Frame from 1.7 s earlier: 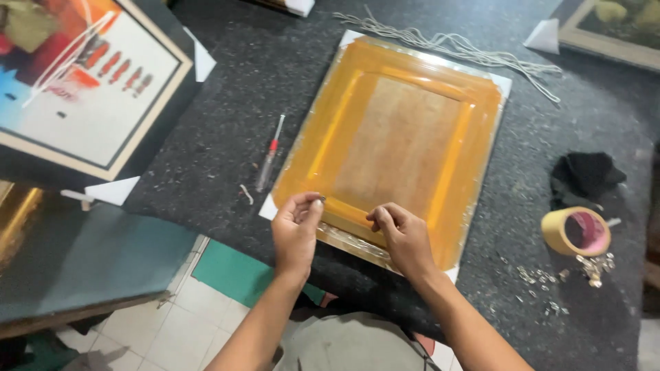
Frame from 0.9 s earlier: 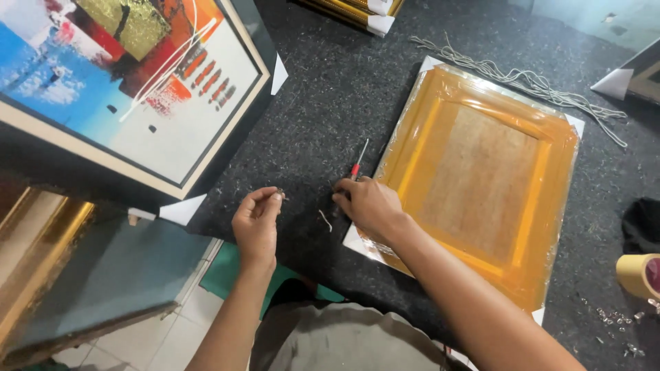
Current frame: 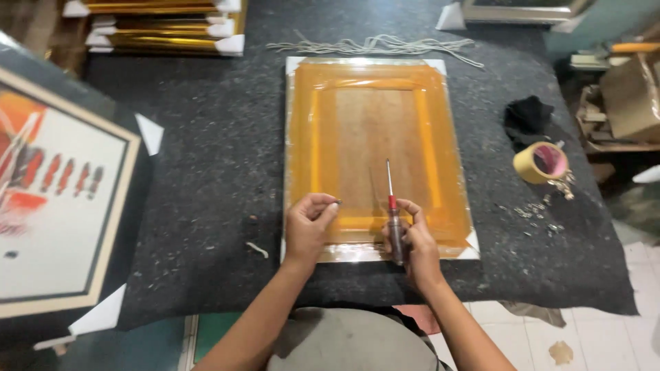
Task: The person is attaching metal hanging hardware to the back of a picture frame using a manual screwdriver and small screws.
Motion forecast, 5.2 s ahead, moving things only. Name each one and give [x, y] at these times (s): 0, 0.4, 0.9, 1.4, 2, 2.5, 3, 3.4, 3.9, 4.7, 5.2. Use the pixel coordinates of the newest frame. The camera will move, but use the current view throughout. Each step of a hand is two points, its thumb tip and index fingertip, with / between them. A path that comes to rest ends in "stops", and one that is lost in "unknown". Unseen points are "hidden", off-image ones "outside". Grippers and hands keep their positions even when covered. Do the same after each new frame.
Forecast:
screwdriver with clear and red handle: [393, 209] [505, 204] [522, 206] [519, 209] [503, 205] [512, 191] [509, 175] [505, 173] [507, 176] [512, 178] [506, 188]
small metal hanger with screw: [338, 202] [444, 208] [470, 186] [459, 174] [466, 179] [465, 177] [464, 187] [464, 188] [462, 190] [463, 188] [458, 193]
left hand: [336, 205]/[334, 198] [442, 213]/[440, 204] [467, 190]/[468, 183] [457, 177]/[455, 170] [463, 180]/[463, 175] [462, 180]/[465, 176] [457, 181]/[466, 182] [456, 183]/[462, 185] stops
right hand: [401, 236]/[401, 205] [503, 213]/[505, 189] [524, 215]/[521, 189] [528, 220]/[515, 200] [509, 218]/[498, 200] [533, 213]/[525, 192] [528, 181]/[525, 167] [518, 178]/[514, 169] [524, 152]/[533, 165] [532, 176]/[528, 158] [525, 187]/[519, 183]

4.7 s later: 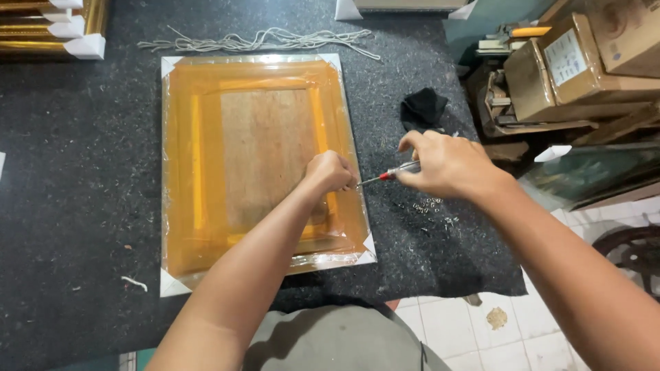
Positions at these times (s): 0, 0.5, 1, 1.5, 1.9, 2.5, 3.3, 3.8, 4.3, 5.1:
screwdriver with clear and red handle: [388, 175] [384, 186] [397, 189] [390, 190] [387, 181] [379, 175] [383, 180] [379, 176] [377, 178] [384, 177]
right hand: [400, 174]/[402, 153] [397, 185]/[396, 180] [418, 206]/[398, 185] [410, 205]/[391, 187] [408, 187]/[395, 176] [385, 166]/[390, 171] [393, 166]/[406, 171] [391, 158]/[403, 164] [384, 163]/[387, 171] [392, 170]/[403, 155]

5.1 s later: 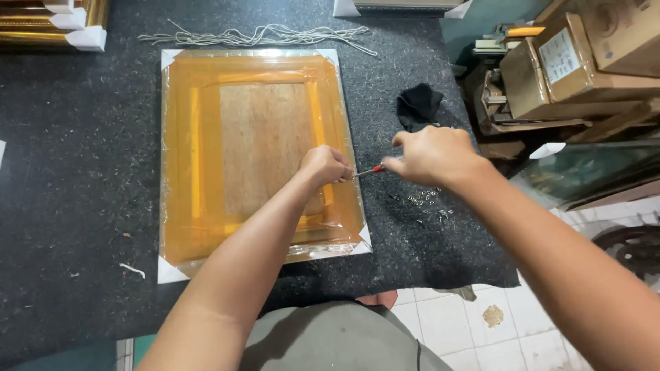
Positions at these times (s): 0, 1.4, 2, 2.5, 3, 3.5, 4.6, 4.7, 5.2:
right hand: [385, 160]/[397, 147] [397, 173]/[381, 163] [393, 169]/[385, 166] [408, 168]/[389, 159] [403, 171]/[385, 163] [406, 170]/[389, 159] [397, 168]/[383, 160] [390, 166]/[383, 163] [399, 163]/[379, 159]

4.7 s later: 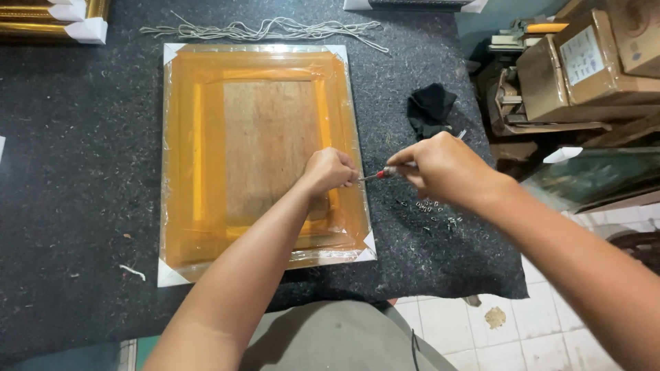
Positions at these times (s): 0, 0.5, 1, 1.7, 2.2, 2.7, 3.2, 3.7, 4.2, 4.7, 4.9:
right hand: [399, 175]/[392, 171] [410, 174]/[389, 168] [414, 174]/[390, 158] [398, 169]/[385, 167] [406, 176]/[390, 172] [412, 189]/[385, 182] [414, 180]/[386, 177] [421, 184]/[395, 161] [403, 174]/[401, 155] [384, 161]/[389, 162] [400, 176]/[390, 153]

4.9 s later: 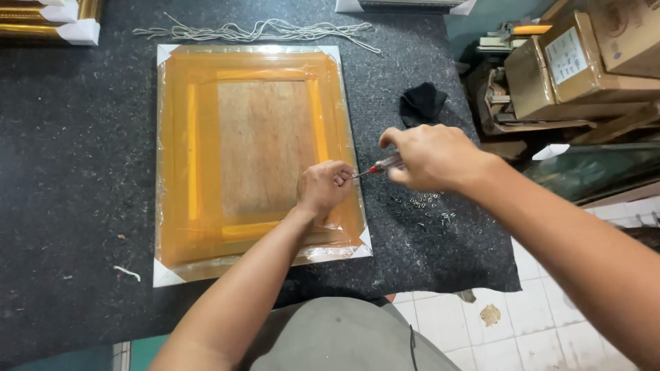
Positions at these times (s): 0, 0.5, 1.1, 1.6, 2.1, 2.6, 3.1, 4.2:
right hand: [396, 170]/[385, 149] [386, 166]/[381, 163] [396, 172]/[376, 166] [399, 167]/[386, 170] [392, 179]/[390, 154] [391, 175]/[371, 162] [411, 180]/[386, 176] [389, 190]/[367, 174]

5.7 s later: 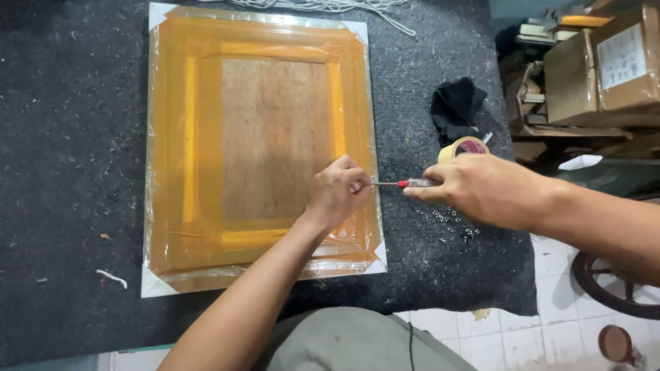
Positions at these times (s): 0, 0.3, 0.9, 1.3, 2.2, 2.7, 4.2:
left hand: [365, 189]/[365, 188] [365, 188]/[366, 189] [364, 190]/[365, 188] [366, 189]/[366, 188] [368, 192]/[367, 190] [365, 191]/[365, 190] [376, 196]/[365, 186]
right hand: [449, 189]/[417, 189] [419, 197]/[410, 171] [435, 198]/[408, 198] [414, 179]/[411, 168] [422, 194]/[426, 171] [434, 212]/[408, 206] [422, 175]/[440, 181]

